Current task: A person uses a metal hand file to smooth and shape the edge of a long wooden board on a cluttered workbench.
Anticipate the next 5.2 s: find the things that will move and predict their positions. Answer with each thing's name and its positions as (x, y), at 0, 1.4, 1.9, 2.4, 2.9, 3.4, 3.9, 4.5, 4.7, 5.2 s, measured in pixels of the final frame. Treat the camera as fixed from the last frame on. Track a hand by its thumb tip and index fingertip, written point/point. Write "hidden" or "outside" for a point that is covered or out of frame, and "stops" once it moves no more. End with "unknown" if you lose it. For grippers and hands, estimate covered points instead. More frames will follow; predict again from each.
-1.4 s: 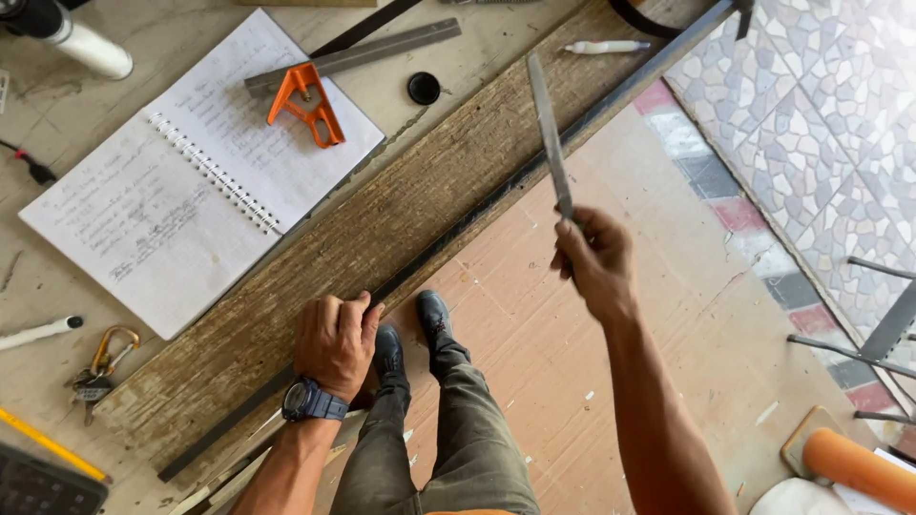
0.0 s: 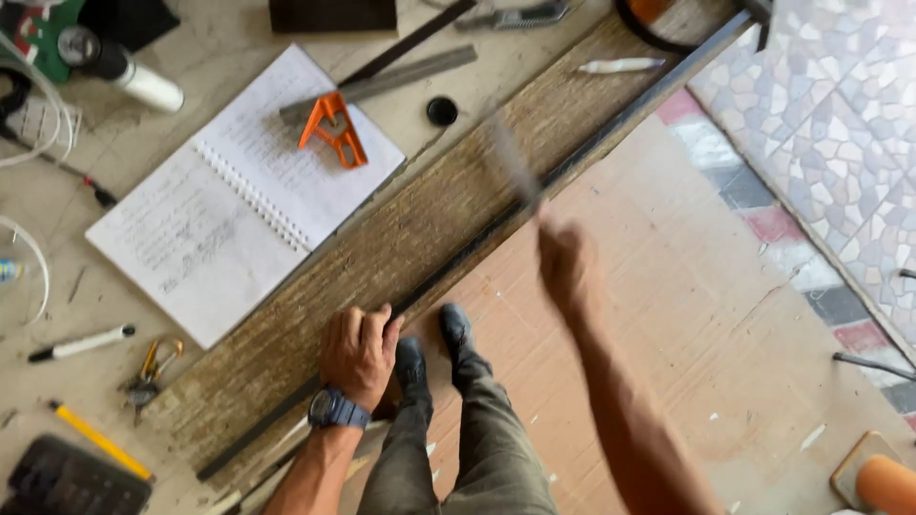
metal hand file with green handle: (527, 186) (352, 361) (402, 285) (371, 305) (336, 350) (335, 321) (367, 304) (392, 297) (380, 313) (400, 252)
long thin black edging strip: (479, 242) (441, 264) (437, 270) (423, 276) (431, 276) (424, 272) (435, 270) (438, 266) stops
left hand: (403, 318)/(384, 314) (320, 371)/(328, 362) (328, 372)/(323, 378) (307, 381)/(304, 394) (308, 384)/(302, 399) (305, 387)/(297, 401) (313, 385)/(305, 397) (311, 385)/(305, 398) (308, 384)/(301, 399) (311, 379)/(305, 391)
right hand: (547, 240)/(543, 243) (389, 411)/(370, 383) (416, 345)/(424, 350) (384, 364)/(385, 348) (352, 404)/(356, 400) (366, 370)/(344, 340) (386, 352)/(383, 352) (416, 348)/(415, 351) (401, 375)/(409, 386) (424, 309)/(413, 284)

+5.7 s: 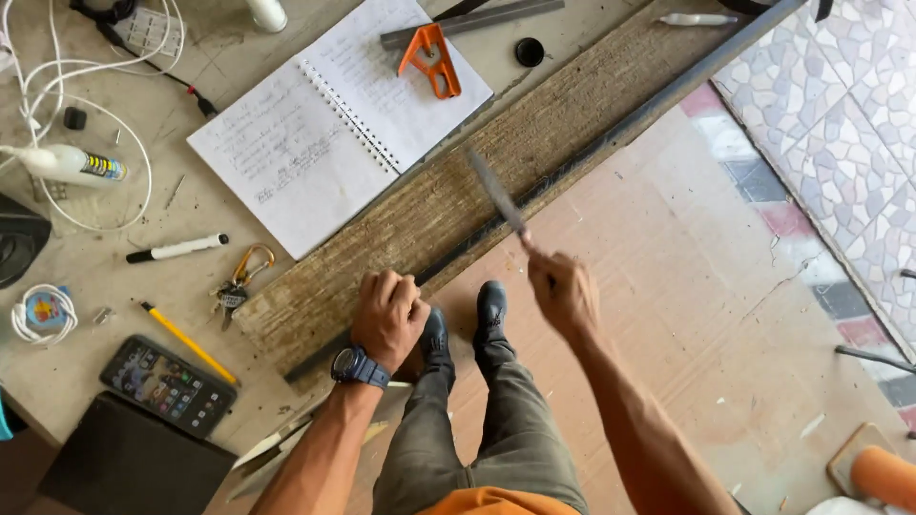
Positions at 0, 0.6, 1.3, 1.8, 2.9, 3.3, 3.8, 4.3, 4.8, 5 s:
metal hand file with green handle: (511, 213) (509, 205) (366, 343) (369, 336) (405, 260) (419, 266) (432, 248) (435, 251) (291, 369) (291, 373)
long thin black edging strip: (544, 185) (540, 188) (488, 240) (477, 261) (476, 258) (469, 258) (478, 248) (473, 260) (439, 288) (432, 293)
left hand: (409, 295)/(407, 305) (409, 296)/(406, 307) (334, 354)/(343, 341) (332, 360)/(337, 349) (330, 364)/(337, 349) (333, 369)/(337, 351) (333, 362)/(340, 348) (323, 367)/(333, 356) (284, 392)/(282, 380) (283, 396)/(282, 381)
right hand: (536, 260)/(526, 276) (529, 266)/(529, 283) (399, 398)/(380, 374) (398, 388)/(381, 360) (429, 310)/(414, 285) (442, 319)/(439, 327) (454, 295)/(443, 267) (460, 305)/(447, 274) (321, 421)/(306, 386) (322, 426)/(306, 389)

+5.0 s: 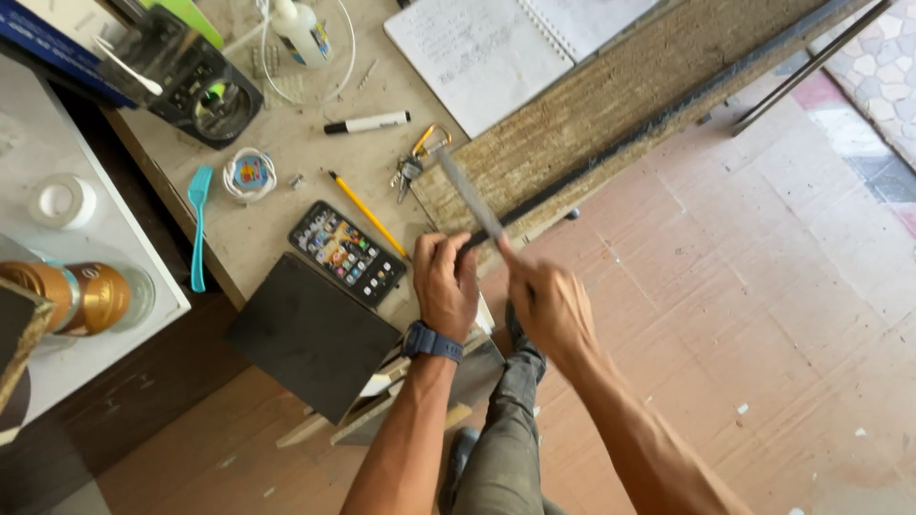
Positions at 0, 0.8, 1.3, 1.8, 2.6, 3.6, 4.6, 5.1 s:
metal hand file with green handle: (487, 219) (526, 182) (522, 210) (566, 154) (481, 250) (476, 261) (478, 255) (487, 251)
long thin black edging strip: (666, 113) (664, 123) (683, 111) (662, 120) (693, 93) (683, 112) stops
left hand: (473, 246)/(470, 235) (471, 244)/(469, 234) (474, 245)/(469, 233) (470, 248)/(465, 238) (514, 224)/(509, 195) (522, 230)/(499, 218) (526, 225)/(519, 214) (528, 228)/(517, 201)
right hand: (514, 278)/(497, 241) (547, 234)/(534, 207) (546, 265)/(530, 247) (577, 198)/(570, 203) (504, 304)/(488, 270) (497, 308)/(481, 286) (499, 291)/(486, 271) (517, 297)/(496, 262)

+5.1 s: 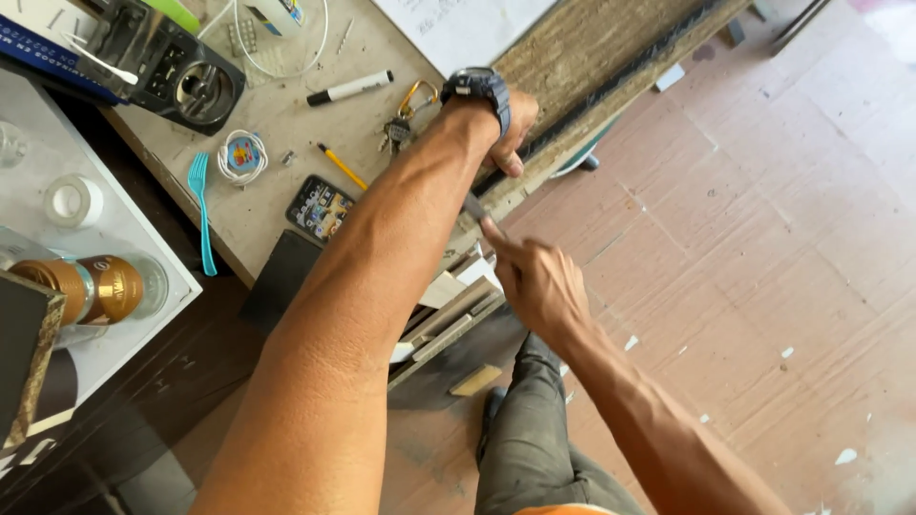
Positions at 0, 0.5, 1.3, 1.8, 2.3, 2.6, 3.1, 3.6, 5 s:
metal hand file with green handle: (475, 207) (493, 169) (441, 308) (668, 320) (621, 328) (600, 314) (570, 294) (459, 216) (530, 127)
long thin black edging strip: (681, 31) (692, 16) (709, 10) (730, 8) (716, 13) (706, 20) (681, 26) (647, 42) (679, 11)
left hand: (518, 179)/(507, 153) (518, 180)/(500, 157) (512, 180)/(499, 157) (492, 192)/(506, 165) (442, 273)/(478, 221) (469, 230)/(446, 198) (458, 217)/(450, 203) (453, 218)/(443, 207) (452, 212)/(448, 198)
right hand: (511, 252)/(486, 218) (507, 215)/(493, 195) (484, 343)/(455, 315) (672, 394)/(682, 341) (638, 385)/(641, 327) (627, 354)/(577, 337) (594, 316)/(556, 305) (492, 262)/(470, 237) (544, 179)/(535, 162)

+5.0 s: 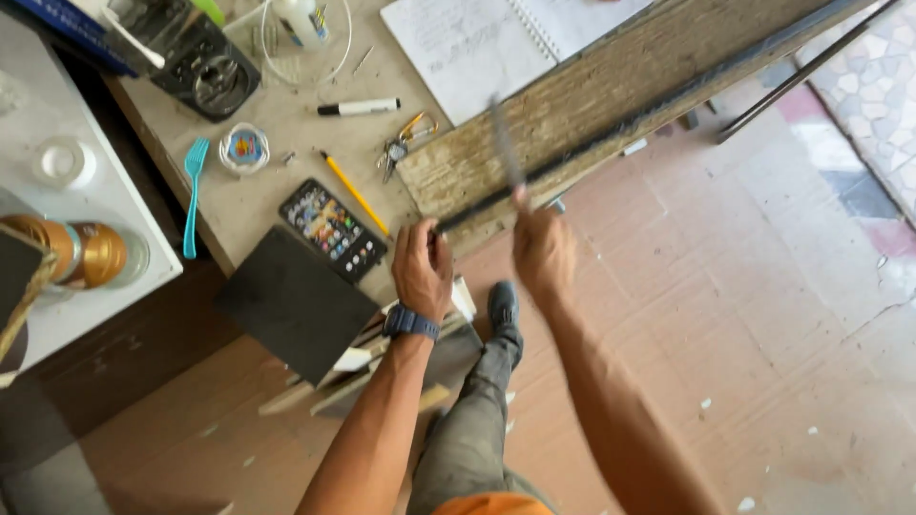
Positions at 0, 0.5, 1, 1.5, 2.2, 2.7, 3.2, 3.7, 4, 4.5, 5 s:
metal hand file with green handle: (515, 172) (488, 196) (500, 227) (507, 205) (681, 69) (686, 88) (711, 77) (779, 13) outside (835, 32) (715, 25)
long thin black edging strip: (644, 107) (655, 107) (699, 87) (709, 88) (745, 51) (746, 46) (731, 72) (762, 55) (758, 48) (700, 78) (662, 95)
left hand: (439, 234)/(438, 221) (439, 231)/(438, 219) (485, 144)/(476, 125) (479, 146)/(476, 129) (494, 146)/(496, 137) (494, 148)/(498, 134) (489, 156)/(488, 147) (511, 141)/(511, 124) (688, 99)/(675, 78) (629, 126)/(616, 118) (619, 121)/(606, 127)
right hand: (522, 217)/(515, 202) (502, 250)/(497, 235) (506, 263)/(494, 235) (519, 254)/(507, 231) (674, 118)/(668, 133) (696, 134)/(699, 154) (730, 113)/(722, 132) (792, 25)/(787, 67) outside (842, 89)/(836, 52) (726, 76)/(714, 48)

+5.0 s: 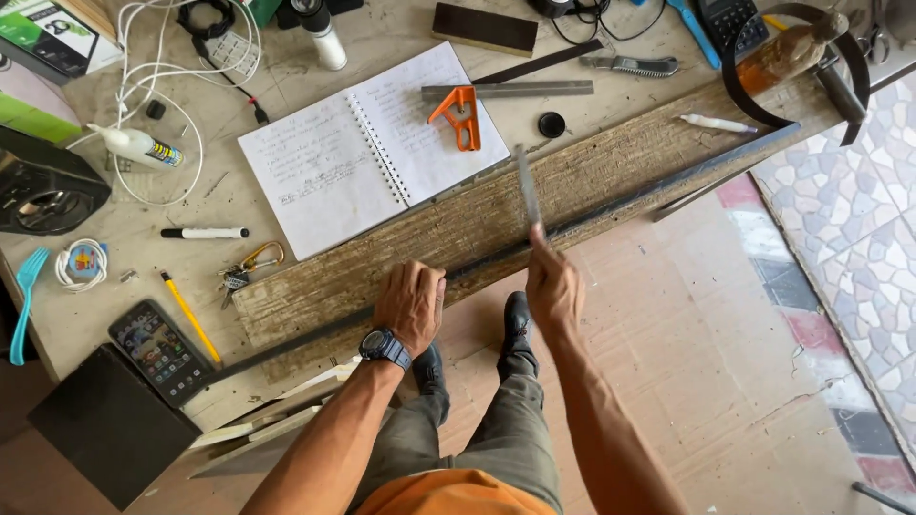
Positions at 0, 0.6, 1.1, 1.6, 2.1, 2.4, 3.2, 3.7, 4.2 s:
metal hand file with green handle: (532, 209) (487, 261) (597, 212) (707, 153) (593, 229) (637, 194) (695, 155) (724, 158) (592, 228)
long thin black edging strip: (490, 259) (490, 261) (500, 258) (525, 248) (511, 252) (544, 240) (548, 237) (534, 253) (487, 274)
left hand: (443, 281)/(436, 280) (445, 286)/(437, 280) (446, 285)/(440, 280) (458, 288)/(449, 271) (459, 282)/(449, 263) (541, 242)/(531, 224) (554, 247)/(536, 228) (532, 263)/(521, 255) (558, 223)/(545, 210)
right hand: (540, 257)/(531, 230) (496, 314)/(489, 285) (594, 260)/(583, 265) (709, 194)/(702, 169) (607, 278)/(600, 248) (644, 241)/(629, 238) (692, 199)/(679, 186) (724, 205)/(718, 177) (609, 280)/(594, 250)

